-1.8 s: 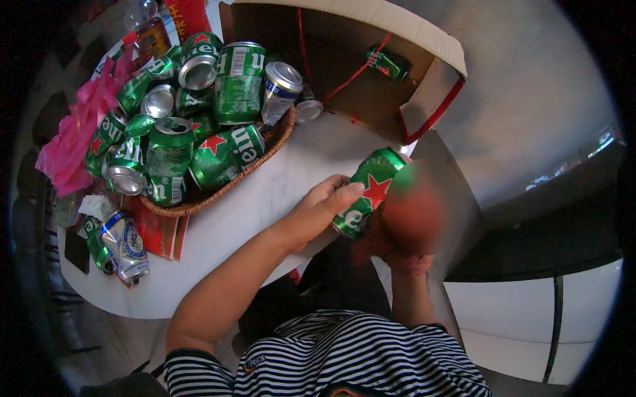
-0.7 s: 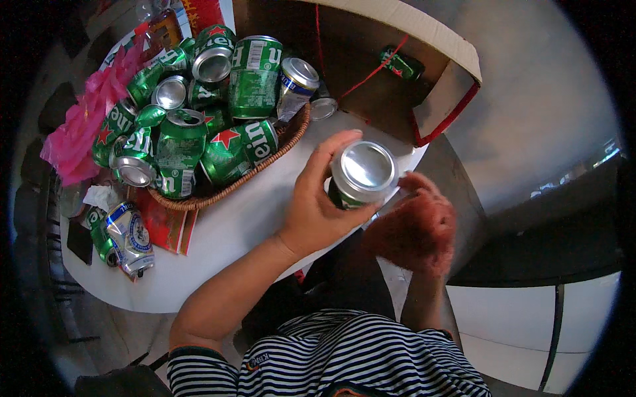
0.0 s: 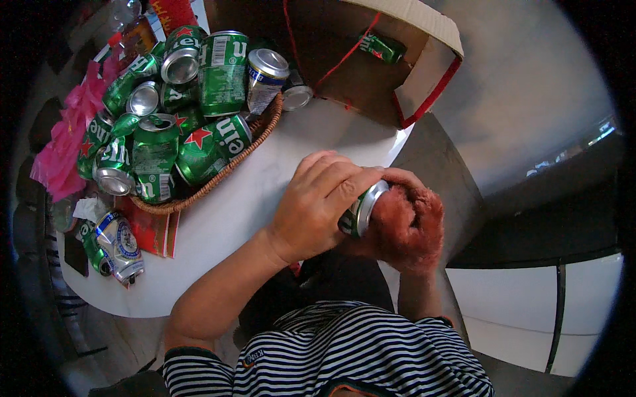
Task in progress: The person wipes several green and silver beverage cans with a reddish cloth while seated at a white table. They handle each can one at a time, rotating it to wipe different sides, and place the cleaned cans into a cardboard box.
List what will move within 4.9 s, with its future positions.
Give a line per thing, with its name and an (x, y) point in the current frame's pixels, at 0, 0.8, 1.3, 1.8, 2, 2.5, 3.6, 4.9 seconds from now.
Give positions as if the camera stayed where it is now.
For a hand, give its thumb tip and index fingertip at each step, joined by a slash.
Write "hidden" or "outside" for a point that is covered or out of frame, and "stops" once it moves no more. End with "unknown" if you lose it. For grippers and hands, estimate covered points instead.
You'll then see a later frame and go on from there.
dented green Heineken can: (356, 206) (346, 180) (355, 189) (343, 181) (351, 182) (353, 183) (363, 183) (360, 179)
reddish fluffy cloth: (403, 226) (388, 236) (389, 227) (392, 221) (384, 225) (396, 220) stops
left hand: (362, 207)/(379, 171) (358, 200)/(345, 130) (356, 174)/(356, 141) (354, 177)/(334, 139) (360, 182)/(338, 139) (362, 183)/(344, 141) (361, 187)/(353, 147) (363, 207)/(346, 139)
right hand: (402, 210)/(381, 177) (411, 206)/(390, 185) (378, 186)/(384, 148) (394, 188)/(383, 146) (373, 194)/(382, 150) (409, 183)/(387, 148) (379, 199)/(387, 151) (387, 189)/(393, 147)

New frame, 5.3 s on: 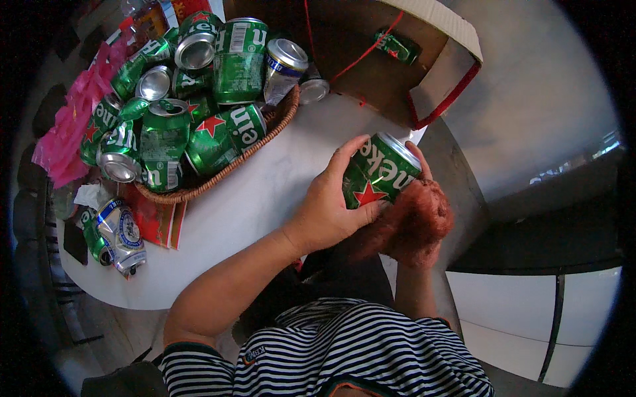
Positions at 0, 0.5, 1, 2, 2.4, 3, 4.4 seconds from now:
dented green Heineken can: (376, 177) (371, 193) (369, 174) (368, 158) (345, 144) (346, 157) (354, 43)
reddish fluffy cloth: (410, 222) (417, 222) (400, 219) (391, 223) (411, 211) (376, 224) (361, 143)
left hand: (382, 204)/(365, 139) (372, 173)/(373, 155) (368, 178)/(354, 137) (377, 192)/(355, 144) (315, 138)/(342, 143) (326, 144)/(352, 152) (329, 151)/(318, 128)
right hand: (424, 187)/(410, 146) (448, 203)/(419, 150) (388, 201)/(406, 149) (375, 192)/(385, 153) (423, 192)/(431, 143) (354, 201)/(380, 154) (350, 125)/(351, 98)

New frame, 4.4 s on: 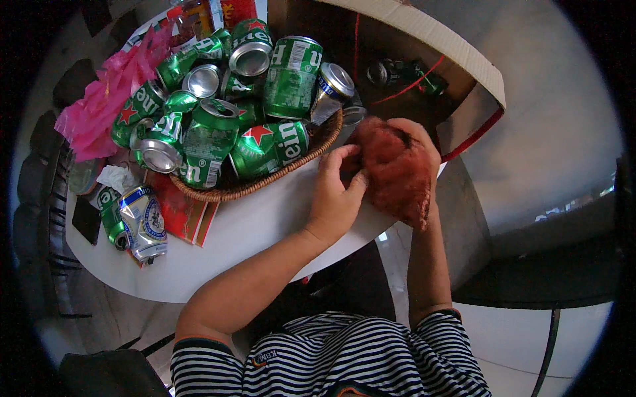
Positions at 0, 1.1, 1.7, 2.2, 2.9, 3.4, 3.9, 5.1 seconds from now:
green Heineken can: (352, 109) (352, 109) (352, 109) (352, 109) (343, 87) (399, 199) (393, 220) (396, 230)
reddish fluffy cloth: (395, 171) (407, 218) (391, 258) (392, 273) (358, 268) (379, 267) (410, 255) (420, 235)
left hand: (364, 174)/(357, 151) (391, 214)/(405, 180) (392, 202)/(399, 186) (369, 184)/(379, 172) (351, 113)/(371, 101) (381, 217)/(420, 180) (387, 234)/(416, 201) (396, 237)/(427, 211)
right hand: (387, 153)/(391, 128) (424, 227)/(425, 196) (408, 240)/(382, 216) (416, 241)/(382, 241) (358, 249)/(337, 256) (403, 259)/(385, 252) (394, 254)/(412, 212) (407, 236)/(421, 209)

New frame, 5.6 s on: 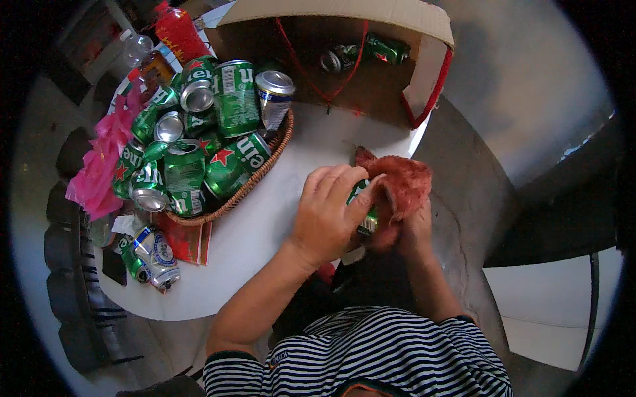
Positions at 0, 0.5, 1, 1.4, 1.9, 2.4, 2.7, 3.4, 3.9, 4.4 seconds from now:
green Heineken can: (358, 206) (336, 180) (342, 179) (333, 190) (332, 184) (335, 185) (335, 190) (340, 190) (333, 187) (331, 187)
reddish fluffy cloth: (399, 191) (410, 203) (381, 207) (381, 193) (366, 199) (367, 207) (385, 178) (383, 180) (374, 196) (373, 196)
left hand: (368, 212)/(377, 179) (370, 201)/(333, 142) (345, 182)/(339, 153) (321, 164)/(332, 154) (326, 161)/(328, 154) (330, 165)/(330, 155) (313, 157)/(336, 159) (335, 164)/(331, 148) (312, 156)/(331, 154) (303, 156)/(330, 157)
right hand: (396, 190)/(391, 167) (415, 217)/(413, 178) (366, 203)/(382, 143) (355, 206)/(363, 152) (336, 222)/(346, 171) (334, 230)/(350, 175) (366, 175)/(375, 152) (349, 192)/(374, 142) (341, 210)/(361, 150) (337, 214)/(361, 151)

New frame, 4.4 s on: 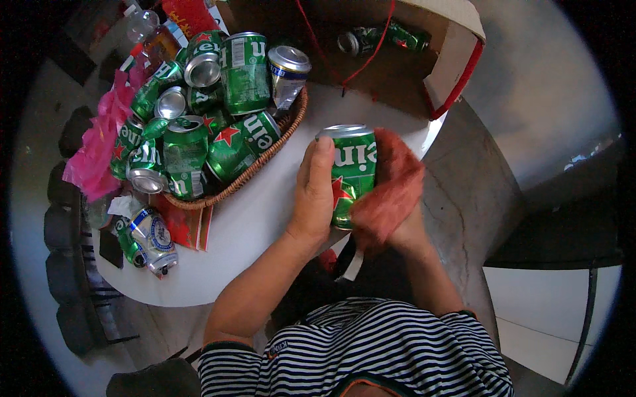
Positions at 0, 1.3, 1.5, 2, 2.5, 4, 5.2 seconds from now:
green Heineken can: (348, 176) (360, 187) (362, 187) (363, 188) (365, 186) (365, 185) (365, 177)
reddish fluffy cloth: (391, 189) (400, 179) (407, 172) (406, 177) (411, 173) (412, 169) (406, 192)
left hand: (318, 139)/(346, 142) (343, 141)/(352, 138) (374, 166)/(361, 144) (379, 175)/(360, 146) (381, 181)/(363, 143) (384, 179)/(367, 147) (355, 147)/(364, 137)
right hand: (352, 206)/(380, 139) (363, 186)/(403, 130) (378, 170)/(401, 132) (370, 192)/(395, 131) (381, 180)/(395, 136) (381, 176)/(413, 140) (377, 192)/(406, 139)

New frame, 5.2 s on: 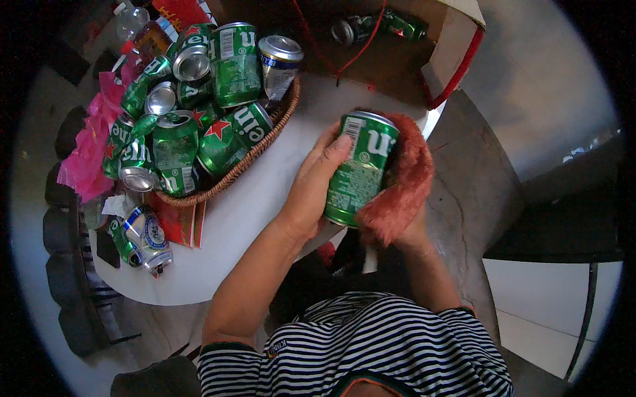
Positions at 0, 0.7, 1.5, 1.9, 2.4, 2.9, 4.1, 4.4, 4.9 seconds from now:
green Heineken can: (360, 169) (360, 175) (369, 179) (364, 173) (358, 170) (353, 160) (362, 139) (378, 155) (373, 166)
reddish fluffy cloth: (402, 184) (406, 162) (408, 182) (402, 174) (403, 175) (395, 177) (411, 167) (440, 170) (435, 169)
left hand: (348, 138)/(358, 127) (352, 138)/(355, 123) (364, 148)/(362, 125) (361, 146)/(354, 127) (368, 164)/(355, 130) (323, 129)/(353, 129) (364, 153)/(331, 120) (368, 156)/(346, 116) (386, 193)/(353, 134)
right hand: (372, 184)/(401, 129) (374, 158)/(406, 124) (374, 190)/(395, 126) (365, 185)/(392, 124) (367, 195)/(392, 120) (356, 201)/(393, 116) (385, 159)/(413, 118) (403, 191)/(446, 130) (426, 162)/(420, 140)

